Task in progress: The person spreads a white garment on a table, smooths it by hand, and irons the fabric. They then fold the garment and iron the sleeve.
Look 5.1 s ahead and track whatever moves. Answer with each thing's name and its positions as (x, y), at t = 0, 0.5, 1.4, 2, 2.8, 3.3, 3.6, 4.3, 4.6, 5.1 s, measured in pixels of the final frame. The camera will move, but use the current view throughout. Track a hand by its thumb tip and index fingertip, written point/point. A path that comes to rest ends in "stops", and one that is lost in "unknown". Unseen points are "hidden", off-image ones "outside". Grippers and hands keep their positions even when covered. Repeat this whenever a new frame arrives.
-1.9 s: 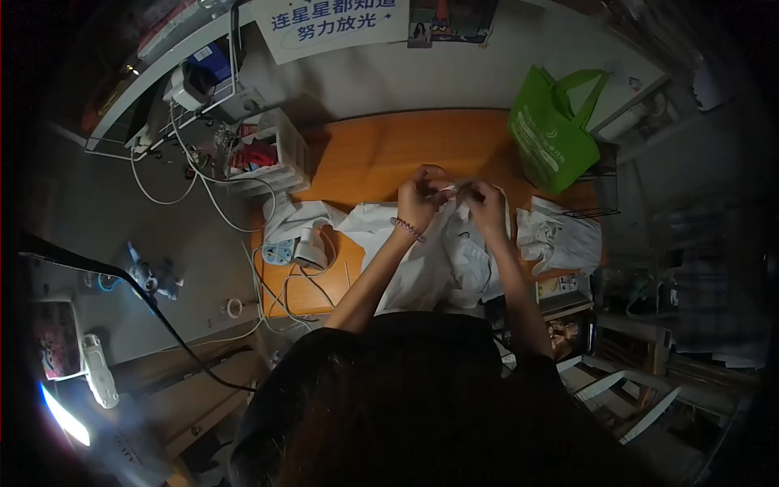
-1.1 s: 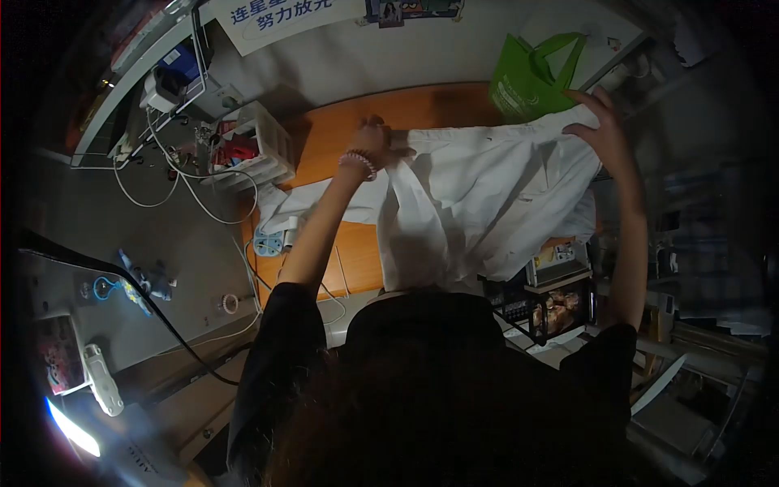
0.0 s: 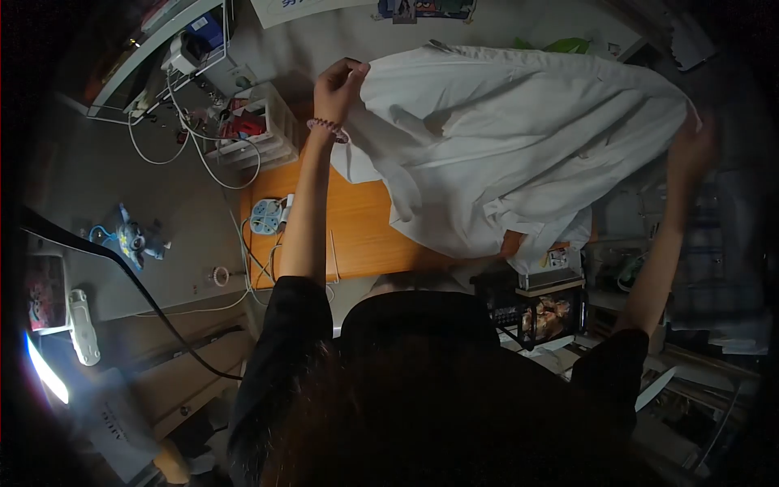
white shirt: (511, 144) (477, 200) (476, 219) (429, 280) (418, 226) (422, 177) (424, 169) (411, 180) (410, 183) (417, 172)
left hand: (361, 67)/(363, 70) (419, 126)/(419, 127) (368, 280)/(363, 270) (266, 271)/(258, 274) (299, 214)/(301, 204) (337, 132)/(335, 129) (332, 127)/(330, 123) (371, 169)/(361, 151) (354, 154)/(342, 138) (355, 154)/(341, 138)
right hand: (684, 107)/(687, 103) (545, 134)/(553, 91) (603, 217)/(606, 180) (634, 222)/(635, 204) (565, 208)/(567, 199) (500, 120)/(506, 114) (493, 114)/(494, 107) (481, 124)/(480, 112) (470, 148)/(471, 133) unknown

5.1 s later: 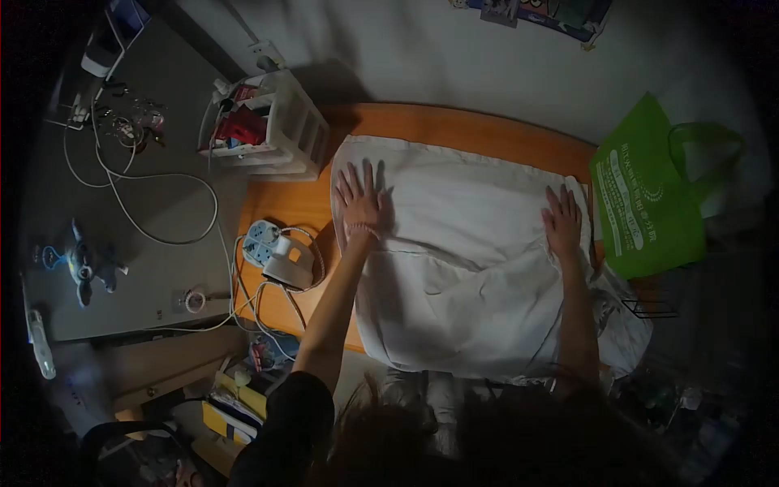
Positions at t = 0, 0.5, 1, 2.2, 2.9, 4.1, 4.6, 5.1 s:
small white corded iron: (290, 262) (290, 262) (290, 262) (261, 264) (428, 247) (460, 223) (501, 188) (452, 226)
left hand: (386, 192)/(371, 166) (372, 272)/(362, 243) unknown

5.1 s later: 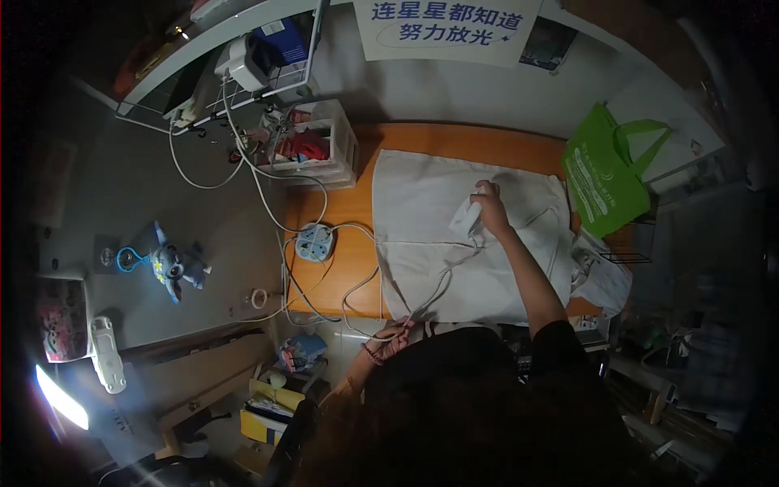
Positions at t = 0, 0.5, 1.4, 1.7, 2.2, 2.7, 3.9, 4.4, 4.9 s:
small white corded iron: (471, 212) (458, 212) (441, 210) (425, 215) (459, 192) (413, 221) (398, 199) (400, 191) (383, 229)
left hand: (400, 327)/(408, 318) (388, 340)/(389, 346) (422, 245)/(394, 216) (425, 254)/(394, 226) (426, 260)/(438, 240) (427, 261)/(414, 241) (435, 263)/(410, 240) (428, 267)/(396, 250) (427, 269)/(394, 251)
right hand: (478, 209)/(472, 205) (464, 194)/(458, 182) (443, 214)/(442, 190) (421, 227)/(423, 199) (452, 203)/(463, 183) (414, 231)/(416, 209) (404, 209)/(401, 185) (404, 200)/(401, 178) (389, 238)/(383, 218)

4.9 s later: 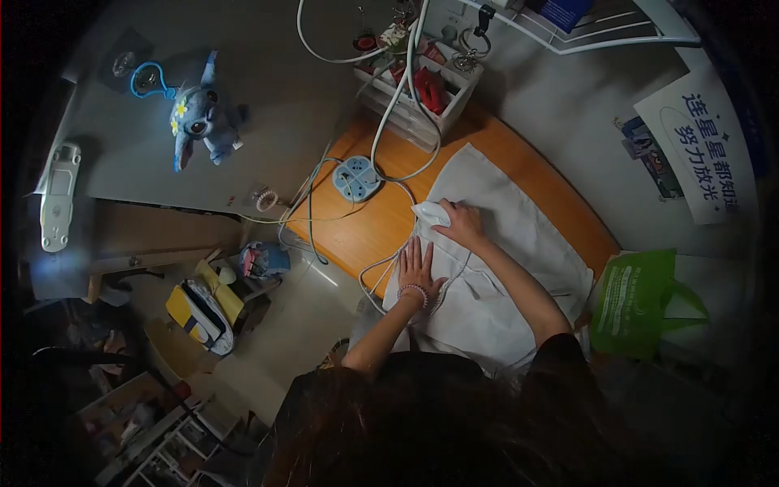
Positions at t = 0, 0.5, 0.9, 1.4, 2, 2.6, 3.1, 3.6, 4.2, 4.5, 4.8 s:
small white corded iron: (436, 215) (453, 191) (471, 165) (462, 203) (445, 229) (449, 217) (453, 206) (458, 194) (468, 175) (475, 164) (477, 161)
right hand: (434, 228)/(442, 206) (451, 204)/(462, 184) (464, 177)/(477, 156) (459, 215)/(474, 193) (443, 241)/(455, 221) (444, 230)/(457, 210) (448, 218)/(462, 199) (453, 205)/(468, 184) (463, 188)/(478, 166) (470, 176)/(486, 153) (474, 172)/(488, 150)

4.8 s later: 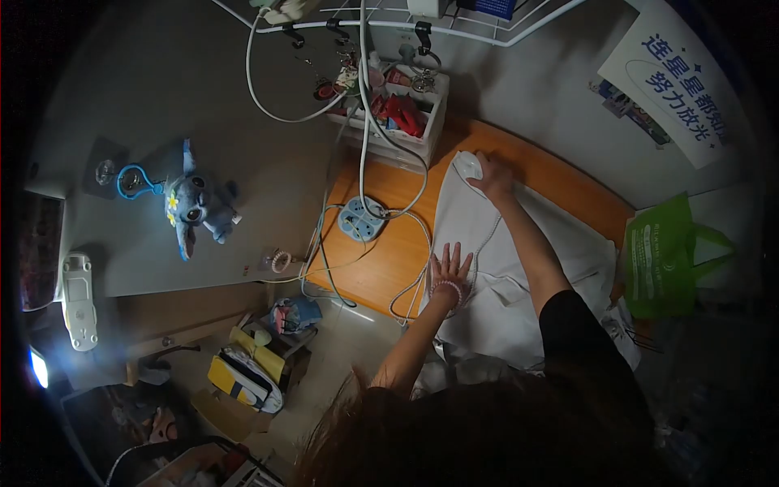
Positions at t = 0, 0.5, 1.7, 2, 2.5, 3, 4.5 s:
small white corded iron: (471, 169) (506, 169) (493, 172) (505, 177) (526, 187) (551, 201) (539, 211)
left hand: (467, 281)/(469, 253) (458, 250)/(459, 230) (453, 180)/(456, 158) (449, 178)/(456, 158) (450, 177)/(456, 157) (453, 178)/(456, 157) (489, 196)/(493, 174)
right hand: (471, 181)/(479, 156) (494, 165)/(521, 154) (483, 184)/(502, 170) (494, 186)/(515, 173) (514, 193)/(536, 185) (539, 206)/(561, 201) (531, 215)/(555, 207)

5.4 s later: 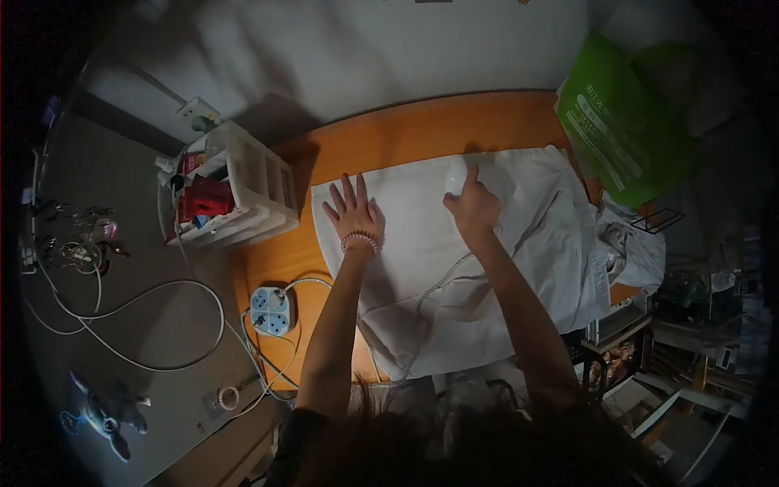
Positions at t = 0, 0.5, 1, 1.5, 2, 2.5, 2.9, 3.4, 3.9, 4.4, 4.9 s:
small white corded iron: (459, 185) (515, 181) (506, 181) (394, 197) (425, 187) (479, 182) (490, 184) (483, 195) (482, 177) (476, 179) (462, 181)
left hand: (370, 203)/(358, 176) (372, 203)/(359, 177) (392, 211)/(383, 183) (382, 212)/(368, 182) (385, 211)/(386, 183) (389, 210)/(388, 183) (423, 215)/(419, 185) (432, 215)/(429, 183) (432, 216)/(431, 185) (432, 215)/(424, 182) (430, 213)/(414, 180)
right hand: (448, 198)/(473, 168) (505, 190)/(531, 170) (500, 192)/(527, 172) (389, 213)/(408, 189) (416, 204)/(437, 175) (469, 196)/(494, 172) (480, 194)/(506, 173) (476, 210)/(500, 185) (471, 191)/(497, 163) (468, 193)/(489, 163) (457, 197)/(470, 161)

